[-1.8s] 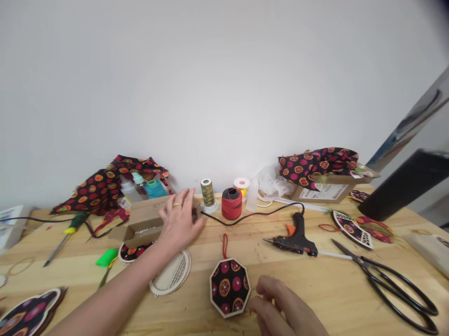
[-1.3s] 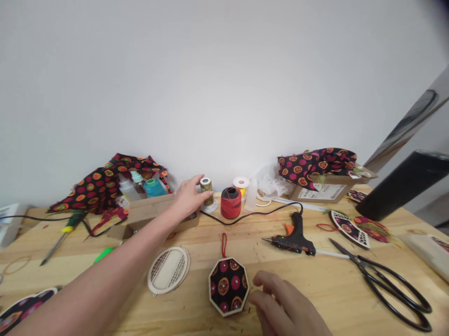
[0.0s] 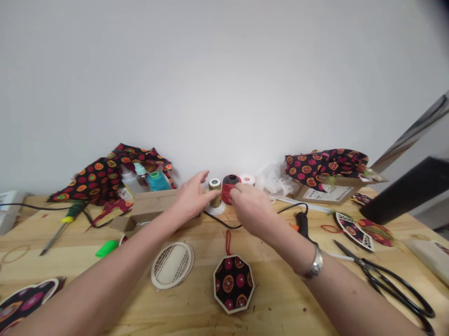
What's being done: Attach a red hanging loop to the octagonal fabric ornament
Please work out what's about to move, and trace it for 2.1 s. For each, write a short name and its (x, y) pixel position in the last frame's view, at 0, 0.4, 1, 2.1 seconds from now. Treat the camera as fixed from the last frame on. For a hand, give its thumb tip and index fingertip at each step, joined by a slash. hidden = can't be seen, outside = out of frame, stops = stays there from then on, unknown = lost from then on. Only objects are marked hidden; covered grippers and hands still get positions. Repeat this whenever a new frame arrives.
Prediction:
left hand: (217, 189)/(211, 173) (310, 325)/(328, 303) outside/(298, 329) (231, 322)/(241, 309)

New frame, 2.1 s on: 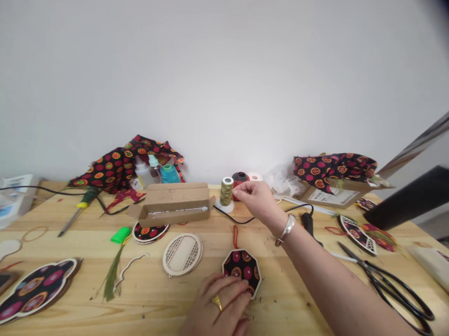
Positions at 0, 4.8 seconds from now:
thin gold thread strand: (234, 193) (231, 332)
left hand: (243, 307)/(252, 296) (222, 320)/outside
right hand: (235, 192)/(234, 198) outside

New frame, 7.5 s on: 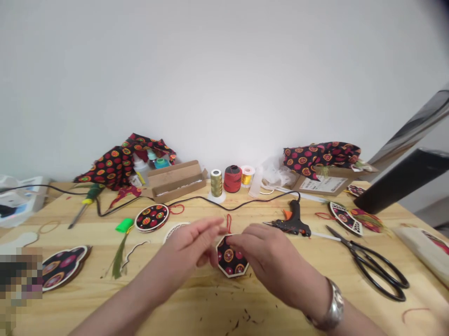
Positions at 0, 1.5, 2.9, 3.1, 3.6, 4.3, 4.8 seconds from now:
thin gold thread strand: (226, 237) (211, 253) (210, 199) (204, 184) (196, 165) (204, 167) (211, 120)
left hand: (221, 228)/(227, 223) (208, 252)/(212, 269) (201, 197)/(204, 202) (200, 186)/(201, 193) (202, 181)/(202, 188) (207, 186)/(208, 192) (205, 115)/(209, 121)
right hand: (241, 245)/(227, 248) (215, 246)/(199, 247) (220, 205)/(224, 213) (204, 186)/(212, 193) (189, 146)/(198, 154) (204, 148)/(210, 155) (217, 117)/(221, 126)

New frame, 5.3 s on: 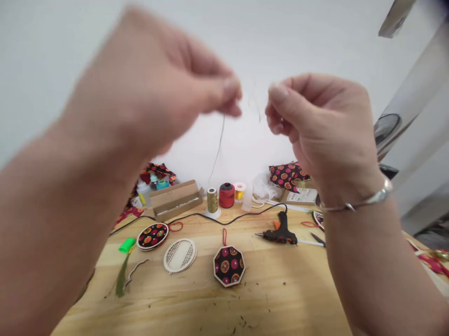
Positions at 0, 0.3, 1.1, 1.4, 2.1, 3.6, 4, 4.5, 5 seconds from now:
thin gold thread strand: (242, 101) (236, 213) (224, 239) (226, 240) (231, 234) (235, 225) (234, 225) (230, 230) (230, 237)
left hand: (227, 83)/(218, 99) (227, 219)/(229, 228) (228, 241)/(228, 250) (228, 240)/(229, 248) (227, 239)/(231, 247) (221, 233)/(222, 240) (217, 235)/(218, 243) (222, 231)/(228, 225) (233, 240)/(233, 247)
right hand: (276, 90)/(272, 108) (251, 199)/(255, 206) (226, 244)/(216, 235) (228, 242)/(225, 245) (235, 226)/(236, 232) (249, 214)/(256, 222) (253, 211)/(258, 220) (235, 231)/(235, 238) (232, 235)/(231, 241)

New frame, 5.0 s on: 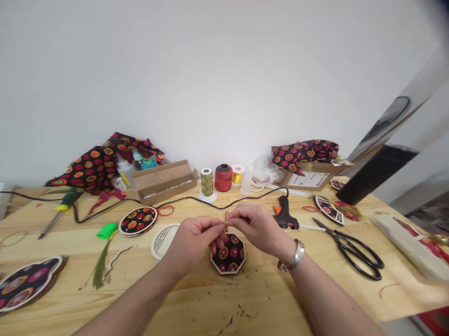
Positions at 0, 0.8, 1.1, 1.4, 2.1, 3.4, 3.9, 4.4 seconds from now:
large black scissors: (351, 248) (351, 248) (351, 248) (351, 248) (351, 248) (350, 247) (361, 252) (290, 295)
thin gold thread strand: (226, 223) (222, 211) (216, 213) (214, 219) (214, 222) (215, 222) (210, 229) (208, 228)
left hand: (229, 227)/(230, 234) (213, 210)/(214, 215) (215, 212)/(220, 210) (214, 211)/(220, 213) (210, 210)/(212, 212) (212, 217)/(213, 214) (208, 222)/(209, 220) (204, 220)/(204, 218)
right hand: (229, 220)/(226, 227) (236, 210)/(236, 217) (224, 218)/(222, 223) (218, 223)/(214, 229) (216, 231)/(218, 239) (369, 256)/(355, 248) (378, 265)/(375, 268) (340, 295)/(267, 327)

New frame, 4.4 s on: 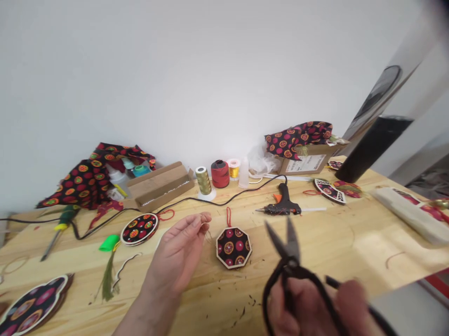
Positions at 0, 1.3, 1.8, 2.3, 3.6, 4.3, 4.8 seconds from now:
large black scissors: (295, 280) (245, 266) (252, 266) (252, 268) (357, 246) stops
thin gold thread strand: (207, 226) (209, 236) (209, 240) (207, 234) (208, 234) (220, 236) (242, 229)
left hand: (201, 219)/(201, 217) (206, 231)/(208, 234) (204, 235)/(207, 244) (204, 232)/(204, 243) (207, 228)/(208, 238) (206, 232)/(207, 241) (218, 232)/(225, 237)
right hand: (344, 272)/(276, 314) (266, 235)/(229, 278) (272, 238)/(234, 280) (270, 244)/(243, 287) (282, 231)/(271, 222) (230, 235)/(233, 244) (267, 223)/(272, 234)

